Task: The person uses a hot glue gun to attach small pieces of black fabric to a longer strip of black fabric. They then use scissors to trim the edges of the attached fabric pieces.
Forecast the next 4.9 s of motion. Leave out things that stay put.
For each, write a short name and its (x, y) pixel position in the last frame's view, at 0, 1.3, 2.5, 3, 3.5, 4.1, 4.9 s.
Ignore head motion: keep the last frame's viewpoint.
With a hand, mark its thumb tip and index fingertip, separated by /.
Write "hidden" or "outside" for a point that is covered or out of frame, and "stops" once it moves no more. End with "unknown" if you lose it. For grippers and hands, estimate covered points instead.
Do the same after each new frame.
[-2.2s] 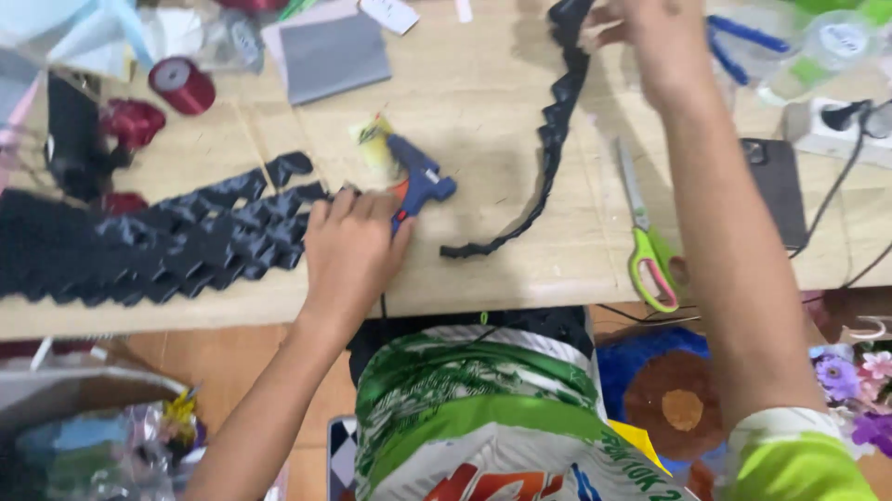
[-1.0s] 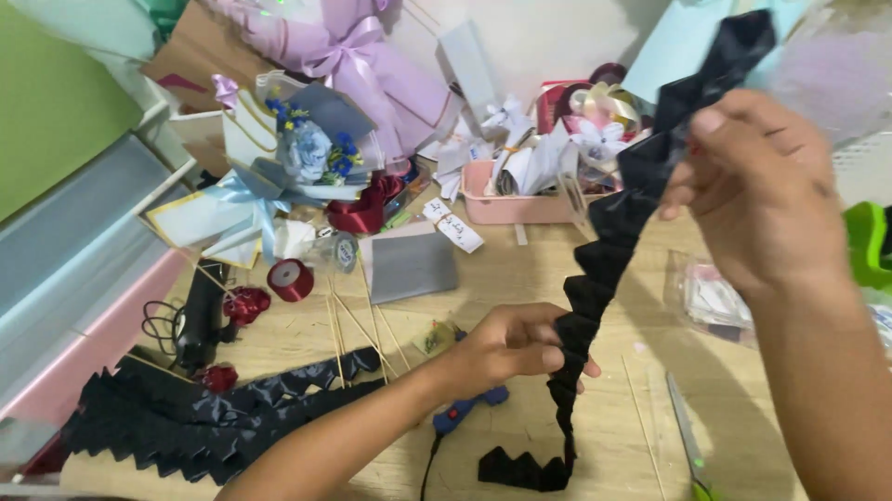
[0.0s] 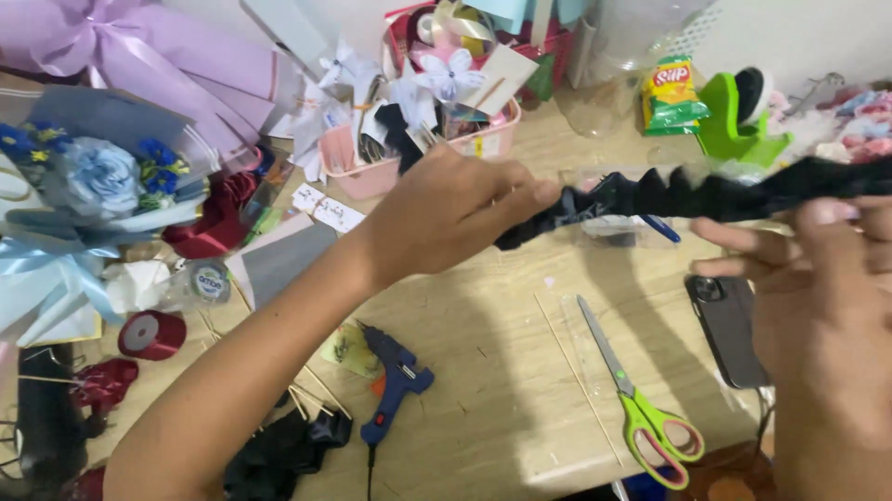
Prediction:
long black fabric petal strip: (627, 195) (546, 483) outside outside outside outside outside
green-handled scissors: (626, 390) (664, 382) outside outside (546, 497) outside outside
left hand: (545, 193)/(492, 232) outside outside outside outside outside outside
right hand: (816, 213)/(780, 223) (670, 491)/(689, 482) outside outside outside outside outside

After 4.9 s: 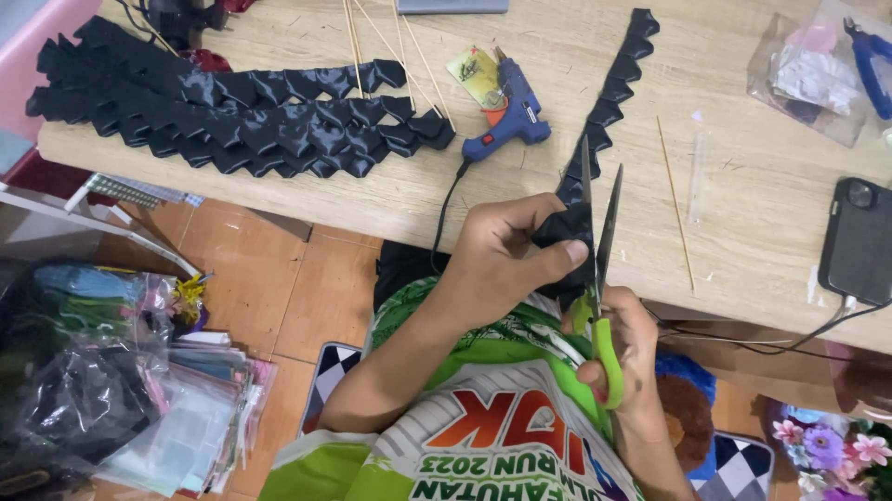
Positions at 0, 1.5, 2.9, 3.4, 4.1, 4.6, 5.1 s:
long black fabric petal strip: (576, 178) (577, 178) (575, 178) (573, 178) (565, 205) (565, 224) (596, 223)
green-handled scissors: (595, 292) (584, 281) (581, 280) (581, 277) (711, 243) (764, 245) (789, 404)
left hand: (582, 249)/(560, 264) (575, 218)/(569, 245) (567, 220)/(559, 247) (559, 217)/(554, 247) (513, 230)/(517, 233) (439, 290)/(420, 279) (452, 318)/(458, 307)
right hand: (586, 384)/(578, 298) (557, 349)/(565, 275) (551, 341)/(572, 276) (555, 344)/(563, 279) (671, 298)/(675, 247) (675, 293)/(725, 242) (707, 397)/(653, 364)

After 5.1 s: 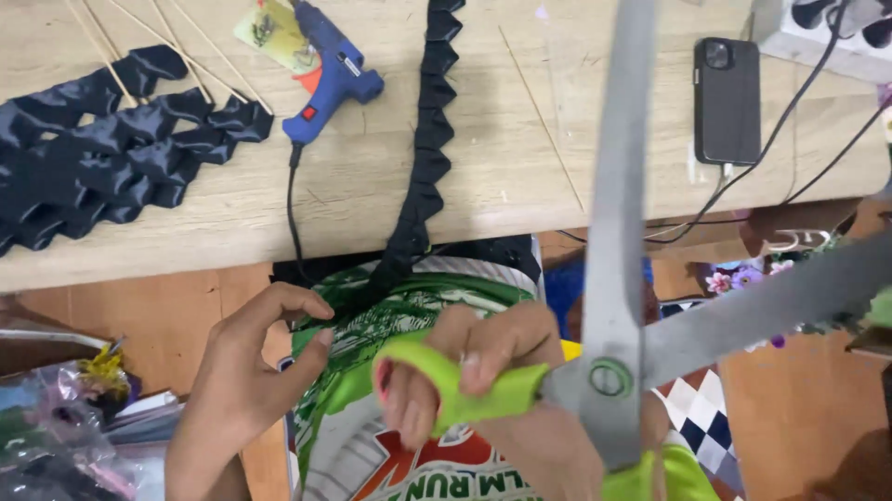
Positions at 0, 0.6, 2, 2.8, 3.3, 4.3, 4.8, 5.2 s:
long black fabric petal strip: (421, 202) (421, 202) (478, 230) (456, 294) (468, 254) (414, 324) (315, 232) (273, 295)
green-handled scissors: (609, 379) (648, 177) (551, 196) (560, 244) (561, 175) (425, 205) (475, 172) (400, 263)
left hand: (323, 333)/(326, 318) (393, 207)/(355, 198) (484, 240)/(477, 230) (461, 298)/(441, 286) (457, 288)/(435, 263) (432, 297)/(433, 263) (216, 192)/(215, 196) (250, 281)/(180, 323)
right hand: (529, 392)/(455, 380) (611, 316)/(563, 211) (473, 247)/(525, 173) (505, 346)/(514, 224) (489, 262)/(515, 179) (453, 276)/(420, 194) (448, 269)/(482, 173) (388, 342)/(411, 255)

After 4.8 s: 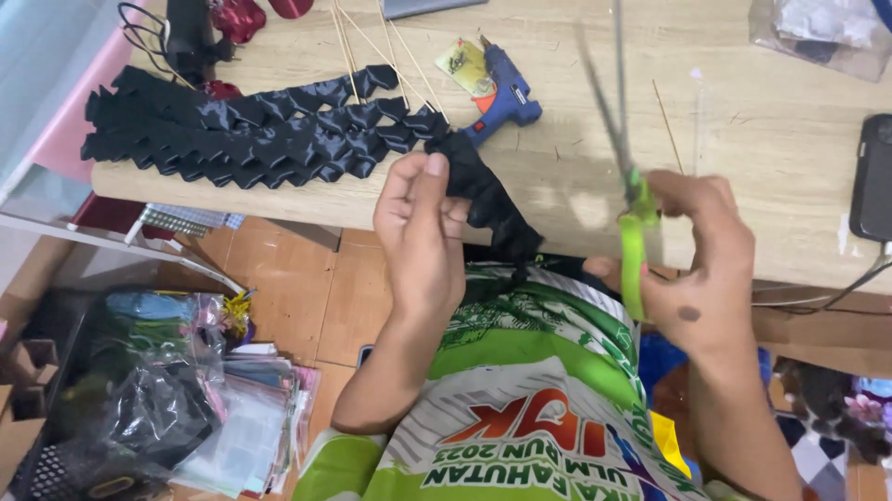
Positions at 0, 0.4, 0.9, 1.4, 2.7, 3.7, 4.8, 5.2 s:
long black fabric petal strip: (495, 209) (487, 227) (485, 230) (486, 226) (533, 227) (533, 206) (517, 209) (519, 209)
green-handled scissors: (634, 188) (553, 247) (548, 249) (552, 248) (633, 223) (645, 231) (579, 283) (582, 283)
left hand: (441, 165)/(436, 169) (469, 218)/(422, 233) (482, 233)/(438, 265) (478, 234)/(438, 264) (485, 191)/(481, 187) (549, 250)/(543, 228) (542, 261)/(528, 239) (536, 262)/(521, 241)
right hand: (589, 263)/(639, 190) (523, 310)/(565, 242) (519, 310)/(565, 242) (530, 303)/(567, 250) (560, 274)/(592, 230) (567, 268)/(606, 228) (552, 329)/(582, 285) (558, 328)/(587, 287)

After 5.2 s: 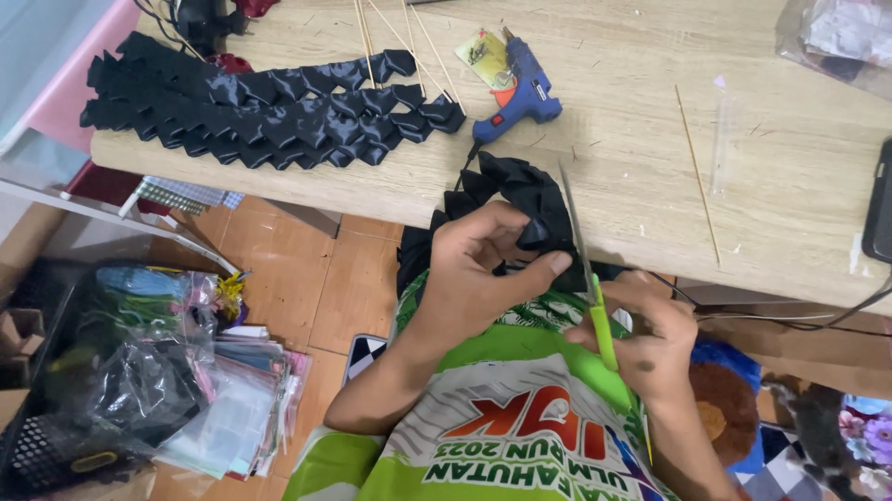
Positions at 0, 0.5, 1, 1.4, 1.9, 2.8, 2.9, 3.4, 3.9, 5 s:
long black fabric petal strip: (537, 206) (574, 225) (546, 219) (524, 211) (525, 212) (554, 232) (539, 223) (527, 224) stops
green-handled scissors: (592, 285) (695, 228) (628, 255) (584, 275) (609, 277) (639, 251) (623, 257) (590, 280) (592, 281) (572, 288)
left hand: (551, 262)/(536, 239) (593, 272)/(583, 259) (559, 250)/(557, 245) (540, 245)/(537, 232) (542, 247)/(530, 247) (564, 269)/(572, 233) (553, 246)/(557, 239) (537, 245)/(544, 236) (539, 246)/(544, 241) (542, 248)/(514, 266)
right hand: (565, 330)/(597, 290) (595, 275)/(651, 225) (567, 291)/(611, 242) (580, 307)/(609, 266) (578, 310)/(615, 276) (581, 285)/(619, 244) (575, 293)/(611, 244) (588, 313)/(627, 276) (604, 299)/(626, 282) (549, 353)/(570, 295)

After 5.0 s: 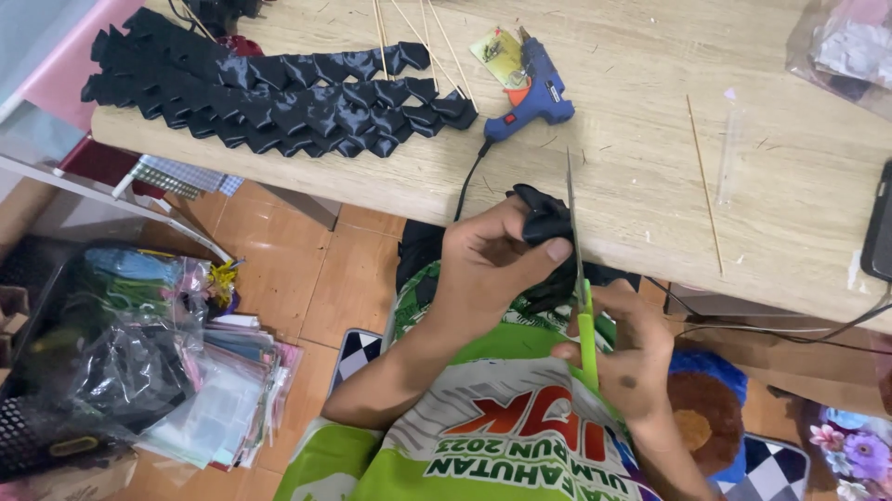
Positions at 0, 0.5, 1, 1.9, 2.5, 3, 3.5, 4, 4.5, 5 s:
long black fabric petal strip: (546, 223) (557, 234) (552, 232) (550, 225) (545, 227) (552, 227) (549, 226) (550, 230) (550, 229) (591, 254)
green-handled scissors: (583, 289) (588, 292) (600, 289) (603, 289) (594, 286) (624, 285) (595, 287) (597, 287) (605, 288) (714, 228)
left hand: (561, 246)/(531, 264) (571, 261)/(537, 275) (565, 251)/(529, 267) (557, 247)/(552, 249) (558, 248)/(523, 271) (560, 250)/(560, 239) (557, 251)/(554, 250) (559, 252)/(538, 268) (560, 252)/(554, 251) (595, 290)/(599, 263)
right hand: (557, 353)/(580, 296) (561, 359)/(586, 296) (559, 338)/(612, 283) (564, 340)/(618, 285) (551, 329)/(602, 298) (580, 333)/(630, 285) (555, 331)/(618, 283) (560, 319)/(622, 287) (562, 322)/(607, 309) (640, 293)/(670, 265)

